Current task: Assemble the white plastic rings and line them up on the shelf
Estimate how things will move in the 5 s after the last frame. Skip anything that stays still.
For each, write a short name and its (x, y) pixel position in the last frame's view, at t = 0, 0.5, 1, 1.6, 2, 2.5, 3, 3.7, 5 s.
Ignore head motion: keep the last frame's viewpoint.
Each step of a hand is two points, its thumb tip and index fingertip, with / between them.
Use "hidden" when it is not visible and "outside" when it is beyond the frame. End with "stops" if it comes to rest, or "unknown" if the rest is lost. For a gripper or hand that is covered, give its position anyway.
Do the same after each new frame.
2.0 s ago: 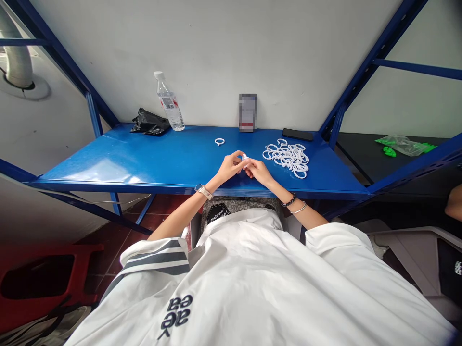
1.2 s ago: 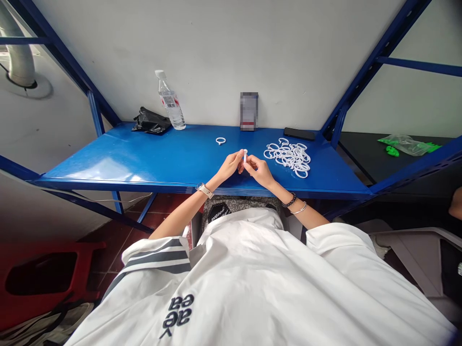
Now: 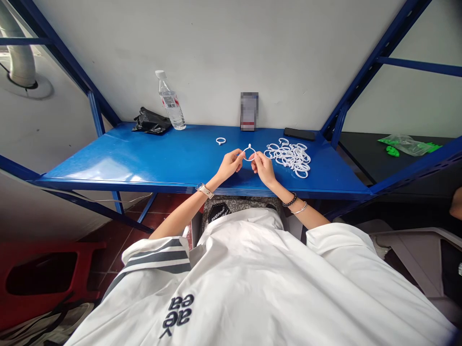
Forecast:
left hand: (247, 152)/(244, 160) (250, 156)/(246, 164) (255, 163)/(250, 170) (252, 158)/(247, 165) (248, 154)/(246, 163) (246, 151)/(243, 164) (247, 160)/(243, 168) (249, 155)/(247, 163) (249, 155)/(246, 161)
right hand: (254, 152)/(250, 162) (249, 154)/(248, 164) (247, 157)/(246, 163) (247, 155)/(250, 165) (248, 154)/(248, 165) (246, 158)/(249, 168) (243, 162)/(250, 171) (246, 159)/(251, 169) (255, 151)/(248, 155)

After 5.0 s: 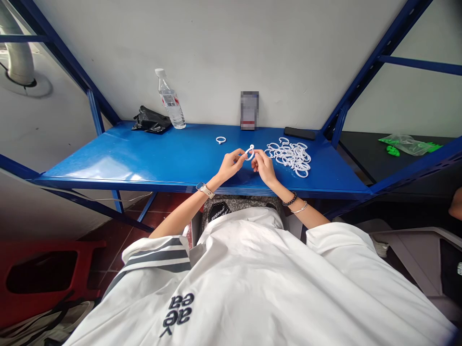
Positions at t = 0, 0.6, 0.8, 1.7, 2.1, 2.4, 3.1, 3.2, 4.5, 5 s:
left hand: (249, 154)/(246, 160) (251, 156)/(247, 160) (249, 153)/(246, 160) (250, 154)/(246, 165) (248, 153)/(246, 162) (249, 153)/(246, 159) (246, 150)/(244, 154) (246, 150)/(244, 154) (245, 152)/(242, 148) (245, 153)/(243, 151)

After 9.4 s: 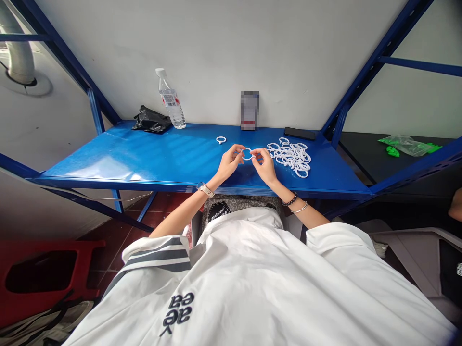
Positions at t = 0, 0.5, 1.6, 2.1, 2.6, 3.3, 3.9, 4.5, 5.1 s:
right hand: (252, 156)/(250, 155) (252, 155)/(252, 152) (249, 155)/(249, 156) (246, 161)/(245, 160) (242, 164)/(241, 162) (243, 161)/(242, 160) (244, 162)/(242, 160) (243, 163)/(240, 160) (241, 164)/(241, 162)

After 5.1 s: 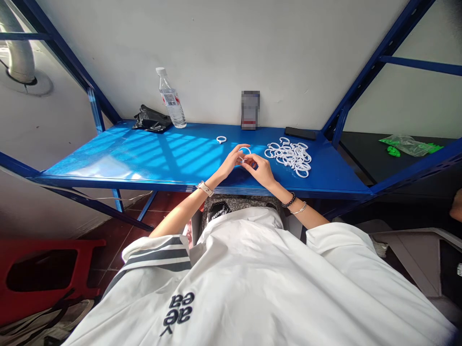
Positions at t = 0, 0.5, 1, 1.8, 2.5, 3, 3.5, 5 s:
white plastic ring: (245, 153) (246, 152) (248, 152) (248, 152) (248, 153) (236, 140) (234, 136) (234, 135)
left hand: (244, 152)/(250, 147) (247, 152)/(252, 143) (249, 154)/(253, 143) (249, 155)/(253, 144) (253, 160)/(253, 143) (241, 145)/(238, 140) (236, 140)/(235, 135) (238, 148)/(240, 138)
right hand: (241, 163)/(242, 161) (244, 161)/(244, 158) (248, 158)/(246, 159) (249, 157)/(248, 158) (249, 155)/(249, 159) (249, 156)/(248, 154) (248, 157)/(247, 155) (266, 156)/(265, 154)

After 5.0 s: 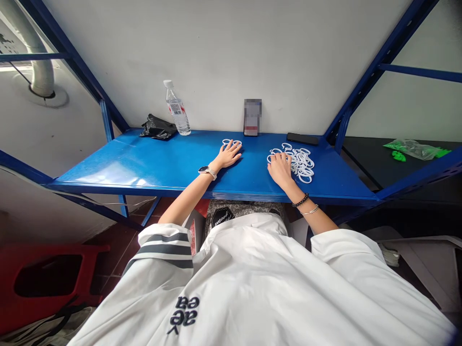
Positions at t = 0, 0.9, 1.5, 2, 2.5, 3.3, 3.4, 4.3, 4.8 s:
white plastic ring: hidden (269, 153) (250, 167) (249, 169) (248, 170) (250, 174) stops
left hand: (241, 154)/(242, 144) (244, 156)/(246, 148) (247, 173)/(250, 168) (246, 175)/(248, 175) (245, 175)/(246, 176) (248, 179)/(248, 179) (247, 179)/(248, 178) (247, 178)/(252, 165) (247, 179)/(252, 165)
right hand: (269, 161)/(268, 160) (269, 157)/(266, 157) (252, 172)/(250, 173) (251, 175)/(250, 176) (252, 175)/(248, 172) (254, 180)/(249, 178) (255, 180)/(249, 178) (255, 179)/(249, 177) (255, 179)/(251, 168)

